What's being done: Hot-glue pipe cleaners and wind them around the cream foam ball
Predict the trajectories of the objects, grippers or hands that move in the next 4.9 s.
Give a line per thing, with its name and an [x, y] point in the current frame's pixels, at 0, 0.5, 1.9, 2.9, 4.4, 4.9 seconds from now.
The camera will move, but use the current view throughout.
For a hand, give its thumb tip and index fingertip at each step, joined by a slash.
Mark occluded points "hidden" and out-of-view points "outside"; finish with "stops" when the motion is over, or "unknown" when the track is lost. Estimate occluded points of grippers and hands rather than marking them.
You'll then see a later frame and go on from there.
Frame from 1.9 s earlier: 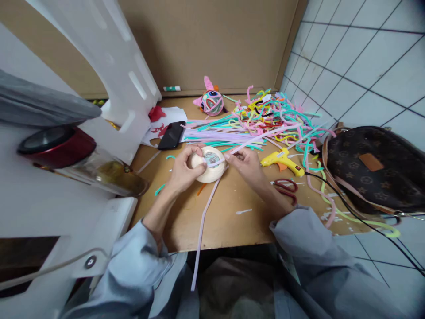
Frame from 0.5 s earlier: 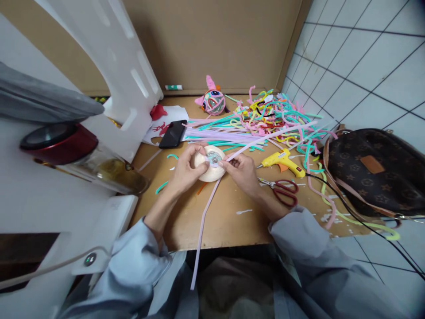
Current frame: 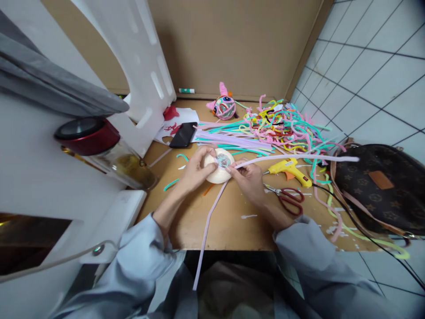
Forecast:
light pink pipe cleaner: [289, 156] [300, 172] [277, 188] [271, 192] [274, 198] [273, 197]
yellow hot glue gun: [289, 169] [289, 169] [289, 169] [258, 136] [243, 152] [244, 152]
left hand: [215, 166]/[214, 159] [215, 157]/[214, 160] [212, 160]/[208, 157] [211, 160]/[210, 157] [213, 163]/[212, 159] [214, 162]/[212, 159]
right hand: [227, 167]/[228, 171] [225, 169]/[224, 174] [258, 162]/[251, 157] [260, 146]/[264, 141] [250, 157]/[249, 150] [251, 158]/[249, 151]

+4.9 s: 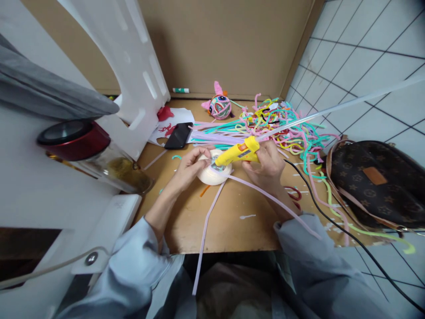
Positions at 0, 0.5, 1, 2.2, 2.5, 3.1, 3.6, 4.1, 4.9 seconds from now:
light pink pipe cleaner: [271, 197] [271, 196] [272, 195] [283, 185] [290, 177] [293, 184] [294, 181] [295, 181] [286, 175]
yellow hot glue gun: [241, 152] [240, 151] [250, 146] [269, 164] stops
right hand: [248, 158]/[246, 151] [248, 158]/[245, 153] [251, 154]/[253, 152] [222, 169]/[220, 171] [223, 164]/[223, 166] [224, 162]/[227, 168] [224, 163]/[227, 169] [224, 164]/[227, 169] [226, 166]/[227, 170]

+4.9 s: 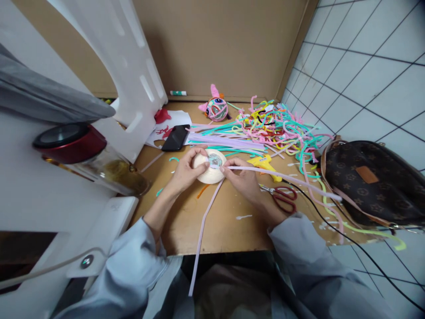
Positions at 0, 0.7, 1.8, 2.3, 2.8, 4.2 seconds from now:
light pink pipe cleaner: [280, 175] [281, 180] [277, 184] [276, 185] [282, 195] [270, 231]
left hand: [209, 165]/[205, 158] [209, 165]/[205, 158] [210, 168]/[206, 160] [210, 166]/[204, 156] [211, 165]/[209, 165] [213, 169]/[213, 162]
right hand: [222, 167]/[223, 171] [220, 171]/[221, 174] [222, 173]/[227, 173] [223, 172]/[228, 173] [222, 173]/[224, 176] [215, 176]/[211, 178]

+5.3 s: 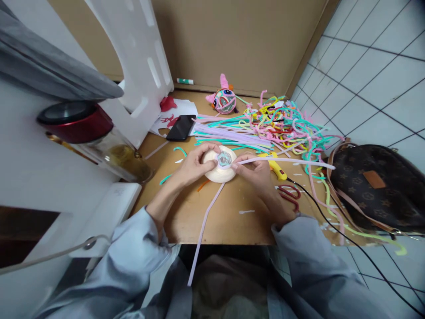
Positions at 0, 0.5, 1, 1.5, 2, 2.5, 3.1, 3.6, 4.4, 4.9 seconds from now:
light pink pipe cleaner: [282, 159] [281, 147] [273, 137] [281, 160] [277, 189] [269, 200] [272, 215] [278, 210] [280, 201] [298, 218]
yellow hot glue gun: [274, 164] [274, 164] [274, 164] [274, 164] [266, 160] [268, 158] [264, 149] [262, 149] stops
left hand: [217, 164]/[219, 154] [216, 165]/[218, 155] [217, 166]/[219, 155] [217, 164]/[218, 154] [216, 164]/[217, 155] [217, 164]/[218, 155] [216, 165]/[217, 155] [216, 164]/[218, 155] [220, 161]/[220, 157] [224, 170]/[220, 158]
right hand: [228, 164]/[233, 165] [228, 164]/[235, 163] [227, 165]/[235, 161] [230, 168]/[235, 163] [275, 149]/[276, 152] [265, 164]/[272, 161] [258, 158]/[270, 152] [256, 157]/[267, 154] stops

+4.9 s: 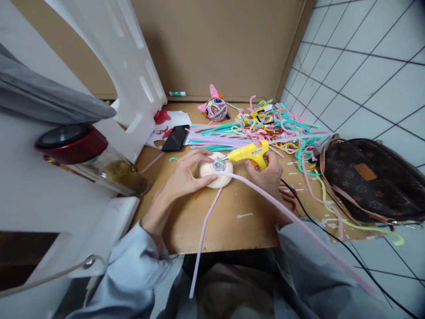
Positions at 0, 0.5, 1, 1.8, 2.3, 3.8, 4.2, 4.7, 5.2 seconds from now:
light pink pipe cleaner: [292, 217] [301, 184] [132, 124] [138, 119] [135, 114] [138, 112] stops
left hand: [218, 176]/[213, 165] [219, 172]/[214, 164] [209, 165]/[215, 164] stops

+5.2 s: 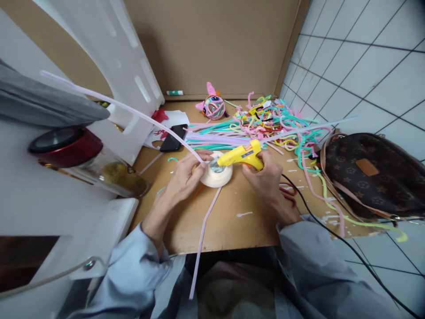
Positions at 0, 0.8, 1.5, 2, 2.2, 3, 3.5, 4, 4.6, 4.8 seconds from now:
light pink pipe cleaner: [131, 110] [132, 113] [281, 222] [296, 144] [291, 144] [289, 157] [287, 159] stops
yellow hot glue gun: [243, 154] [257, 147] [249, 161] [265, 166] stops
left hand: [206, 162]/[214, 162] [206, 163]/[213, 162] [221, 181]/[215, 160] [222, 180]/[217, 160] [222, 181]/[217, 160] [219, 176]/[217, 160] [219, 174]/[217, 161] [221, 174]/[217, 161] [220, 171]/[217, 161] [218, 171]/[216, 161]
right hand: [246, 164]/[252, 160] [253, 157]/[262, 153] [237, 168]/[241, 146] [224, 163]/[221, 165] [225, 164]/[224, 165] [224, 162]/[222, 167] stops

